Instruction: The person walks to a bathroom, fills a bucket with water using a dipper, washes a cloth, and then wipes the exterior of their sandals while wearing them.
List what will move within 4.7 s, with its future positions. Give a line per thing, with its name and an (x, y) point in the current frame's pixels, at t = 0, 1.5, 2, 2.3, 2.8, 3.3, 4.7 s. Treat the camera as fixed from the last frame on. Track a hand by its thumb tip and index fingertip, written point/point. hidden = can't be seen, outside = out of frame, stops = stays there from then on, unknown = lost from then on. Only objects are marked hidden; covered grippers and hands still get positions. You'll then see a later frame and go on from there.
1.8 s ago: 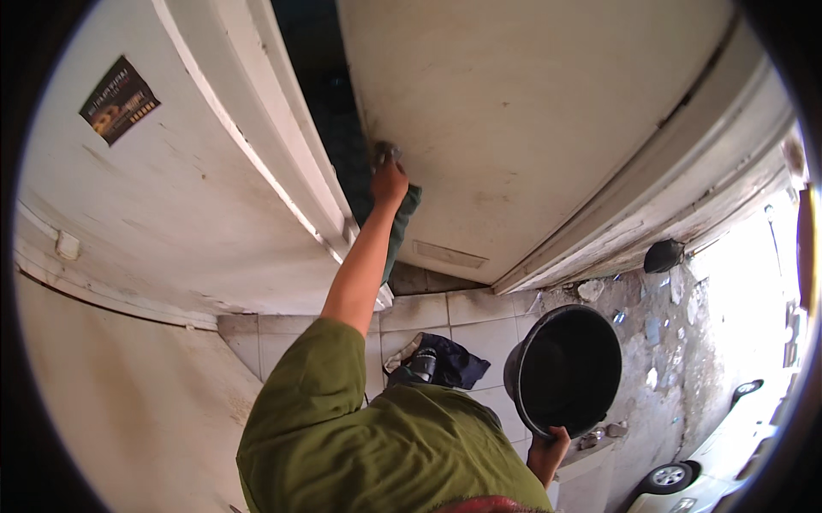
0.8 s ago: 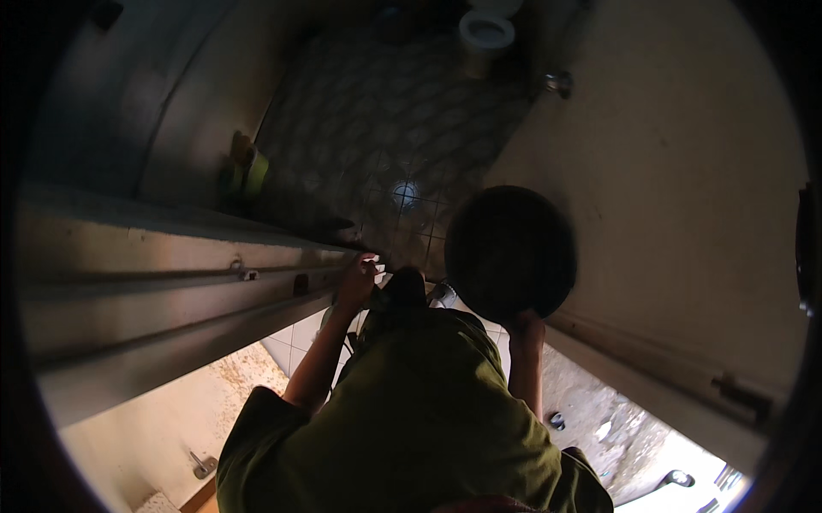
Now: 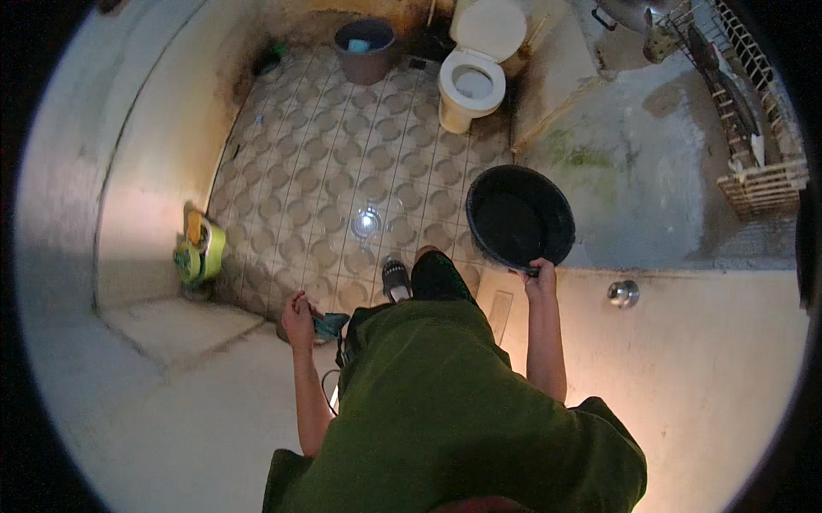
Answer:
black plastic bucket: (519, 219) (522, 42) (513, 5) (478, 9) (311, 17) (311, 69) (299, 46)
dark green cloth: (327, 327) (279, 172) (281, 156) (298, 125) (334, 78) (332, 116) (324, 102)
light blue water dipper: (358, 46) (358, 46) (358, 46) (358, 46) (358, 46) (372, 54) (327, 65)
left hand: (303, 297)/(305, 294) (262, 168)/(262, 176) (262, 148)/(263, 156) (287, 114)/(288, 122) (313, 73)/(315, 79) (318, 113)/(322, 119) (314, 103)/(315, 104)
right hand: (534, 261)/(531, 256) (536, 65)/(556, 64) (526, 39)/(544, 24) (483, 47)/(492, 50) (341, 53)/(344, 58) (366, 44)/(359, 42) (332, 66)/(334, 64)

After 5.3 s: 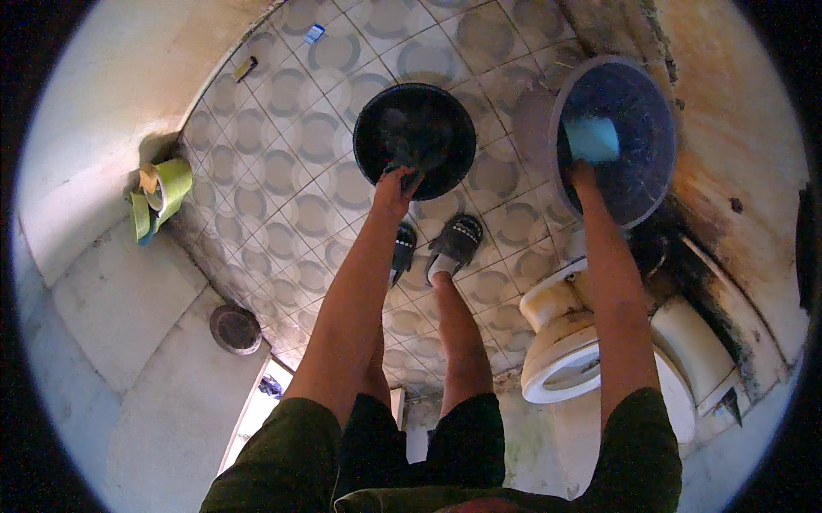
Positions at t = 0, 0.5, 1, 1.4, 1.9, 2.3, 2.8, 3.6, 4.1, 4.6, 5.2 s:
dark green cloth: (407, 167) (417, 159) (387, 156) (409, 135) (381, 152) (403, 154) (409, 164) (377, 213) (428, 188) (424, 199) (511, 248)
light blue water dipper: (591, 140) (567, 155) (496, 109) (605, 148) (586, 159) (478, 143) (544, 118) (580, 146) stops
left hand: (406, 168)/(404, 160) (407, 151)/(411, 147) (389, 142)/(400, 136) (384, 137)/(398, 131) (381, 150)/(386, 143) (395, 137)/(403, 135) (401, 152)/(410, 149) (345, 179)/(366, 196) (424, 159)/(432, 171) (431, 210)/(440, 221) (495, 274)/(487, 269)
right hand: (574, 171)/(578, 170) (564, 215)/(564, 212) (509, 189)/(521, 180) (571, 169)/(574, 171) (571, 224)/(567, 234) (473, 210)/(486, 208) (507, 192)/(520, 196) (388, 186)/(383, 178) (438, 197)/(457, 171) (454, 142)/(452, 143) (507, 266)/(519, 228)

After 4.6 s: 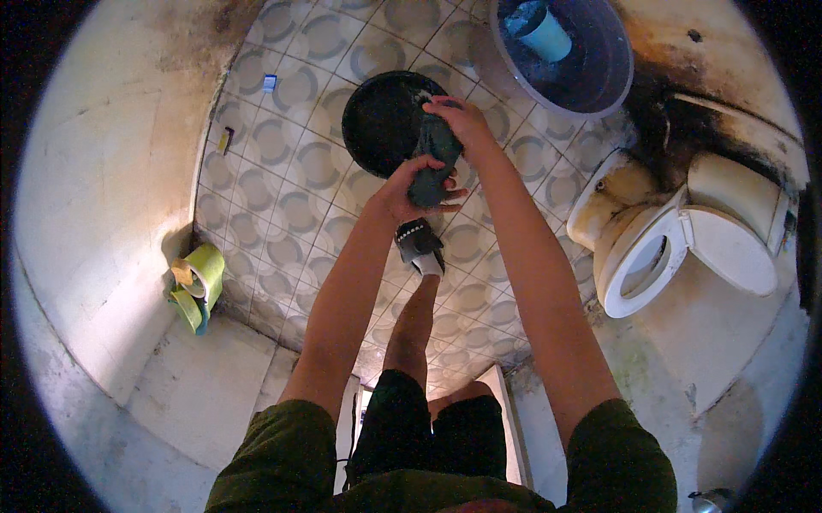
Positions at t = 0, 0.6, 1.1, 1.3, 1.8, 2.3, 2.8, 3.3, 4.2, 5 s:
black plastic bucket: (392, 122) (392, 122) (392, 122) (392, 122) (392, 122) (392, 122) (392, 122) (392, 122) (382, 120) (617, 320)
dark green cloth: (434, 156) (530, 163) (546, 167) (573, 140) (556, 155) (555, 143) (557, 147) (517, 146) (189, 259) (229, 353)
left hand: (444, 160)/(456, 168) (528, 194)/(520, 193) (533, 168)/(535, 152) (554, 166)/(549, 157) (548, 178)/(540, 168) (540, 155)/(536, 137) (574, 166)/(561, 168) (511, 152)/(503, 141) (228, 252)/(224, 253) (239, 357)/(233, 358)
right hand: (436, 98)/(435, 101) (536, 181)/(527, 140) (548, 177)/(553, 157) (574, 172)/(605, 146) (567, 170)/(575, 150) (561, 164)/(570, 135) (570, 150)/(578, 126) (521, 157)/(528, 154) (433, 160)/(432, 158) (587, 368)/(583, 356)

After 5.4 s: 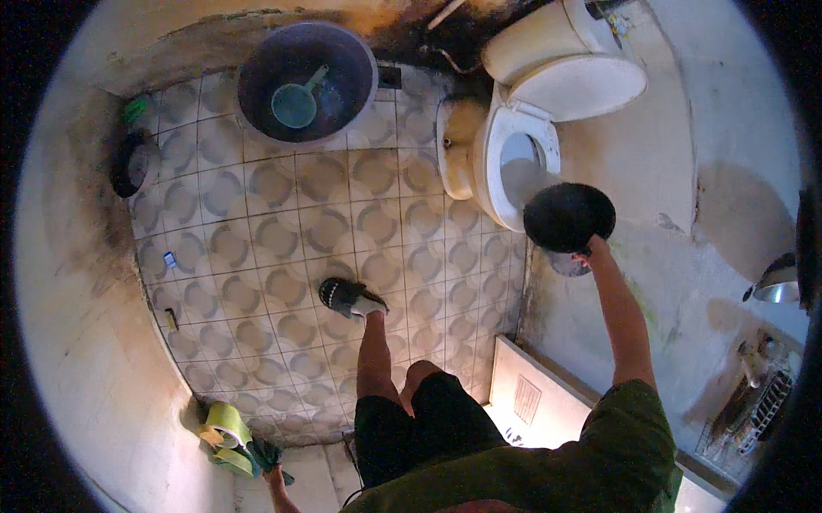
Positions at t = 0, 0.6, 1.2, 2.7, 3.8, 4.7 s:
black plastic bucket: (569, 223) (579, 189) (555, 177) (574, 159) (241, 261) (254, 249)
dark green cloth: (266, 458) (267, 463) (284, 466) (298, 451) (260, 315) (253, 290)
light blue water dipper: (294, 104) (294, 104) (294, 104) (294, 104) (294, 104) (294, 121)
left hand: (277, 460)/(273, 462) (281, 472)/(277, 475) (294, 475)/(295, 478) (311, 463)/(311, 466) (266, 292)/(267, 290) (246, 296)/(257, 288)
right hand: (589, 233)/(582, 237) (585, 200)/(605, 187) (572, 188)/(592, 172) (576, 175)/(585, 178) (279, 155)/(281, 142) (302, 118)/(307, 118)

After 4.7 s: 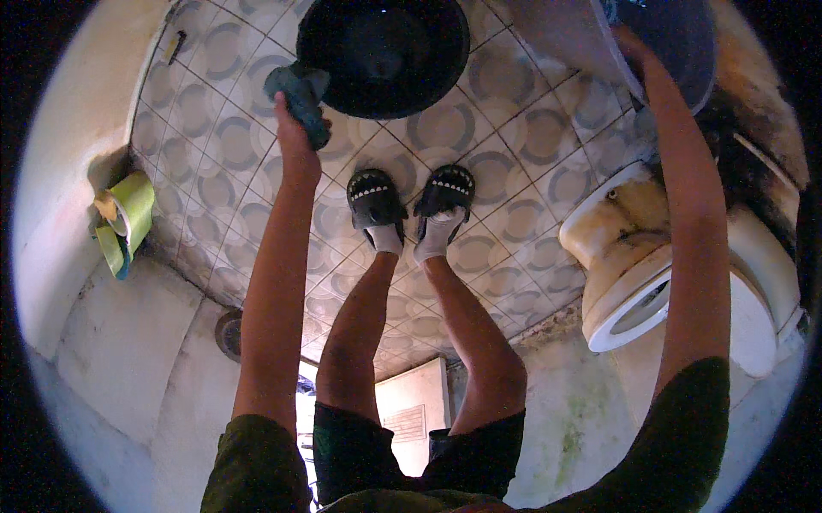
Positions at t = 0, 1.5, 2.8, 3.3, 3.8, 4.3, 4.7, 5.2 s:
dark green cloth: (299, 97) (376, 59) (359, 53) (359, 48) (349, 70) (341, 36) (374, 15) (250, 46)
light blue water dipper: (609, 13) outside outside outside (654, 13) (609, 17) stops
left hand: (281, 96)/(305, 99) (377, 28)/(392, 27) (348, 28)/(378, 33) (360, 22)/(381, 25) (345, 41)/(364, 48) (362, 42)/(366, 65) (360, 34)/(353, 18) outside/(282, 12)
right hand: (595, 18)/(591, 24) (470, 59)/(489, 47) (637, 102)/(632, 71) (510, 80)/(526, 58) (643, 23)/(651, 22) (394, 36)/outside (388, 33)/(393, 16) outside

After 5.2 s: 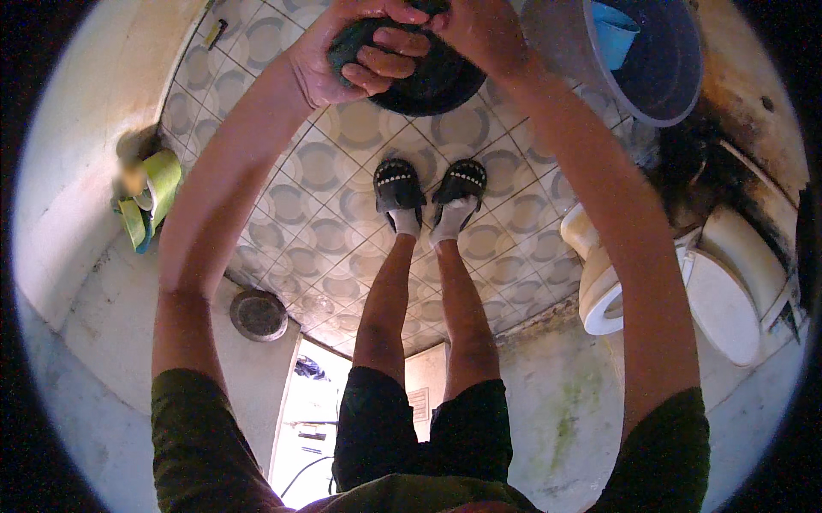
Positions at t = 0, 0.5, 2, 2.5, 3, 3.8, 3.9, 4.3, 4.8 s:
black plastic bucket: (430, 71) (430, 71) (577, 263) (629, 355) (650, 354) (681, 356) (689, 338) (465, 43) (430, 77)
dark green cloth: (366, 45) (429, 25) (164, 228) (163, 214) (152, 212) (174, 203) (191, 194) (328, 107) (338, 160)
left hand: (422, 12)/(401, 30) (418, 40)/(407, 31) (169, 238)/(165, 240) (161, 231)/(156, 231) (148, 218)/(143, 219) (171, 223)/(173, 224) (186, 205)/(191, 208) (343, 106)/(351, 113) (319, 162)/(327, 154)
right hand: (423, 4)/outside (448, 35)/(460, 25) (580, 334)/(577, 324) (625, 389)/(624, 383) (652, 381)/(656, 392) (658, 381)/(667, 388) (651, 367)/(656, 364) (510, 124)/(514, 114) (458, 120)/(470, 113)

